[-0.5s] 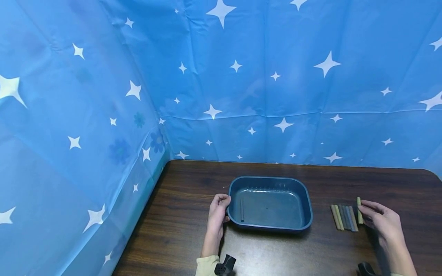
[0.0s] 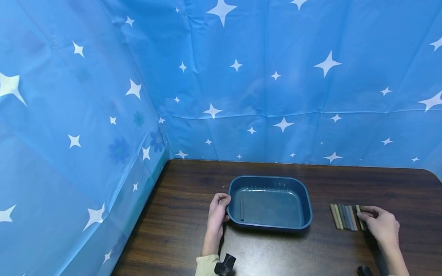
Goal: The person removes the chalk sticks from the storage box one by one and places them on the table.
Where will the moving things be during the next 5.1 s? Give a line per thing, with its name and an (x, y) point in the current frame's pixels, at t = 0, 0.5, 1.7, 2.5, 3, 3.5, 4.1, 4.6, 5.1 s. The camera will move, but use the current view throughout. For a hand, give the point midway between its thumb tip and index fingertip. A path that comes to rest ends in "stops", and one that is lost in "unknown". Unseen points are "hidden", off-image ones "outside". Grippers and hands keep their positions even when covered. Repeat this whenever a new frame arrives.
right hand: (346, 204) (346, 203) (311, 183) (276, 187) (255, 188) (240, 193) (234, 195) (227, 196) (229, 195)

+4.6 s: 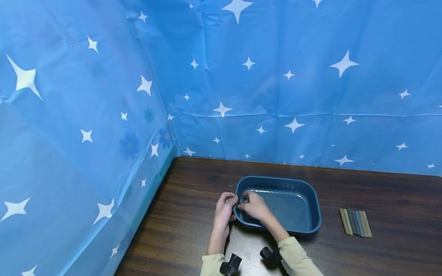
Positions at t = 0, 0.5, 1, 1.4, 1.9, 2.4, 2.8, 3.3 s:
gray-blue chalk stick: (243, 209) (244, 206) (276, 197) (305, 193) (349, 204) (373, 217) (375, 224) hidden
right hand: (234, 196) (236, 195) (266, 184) (293, 179) (334, 190) (354, 203) (358, 209) unknown

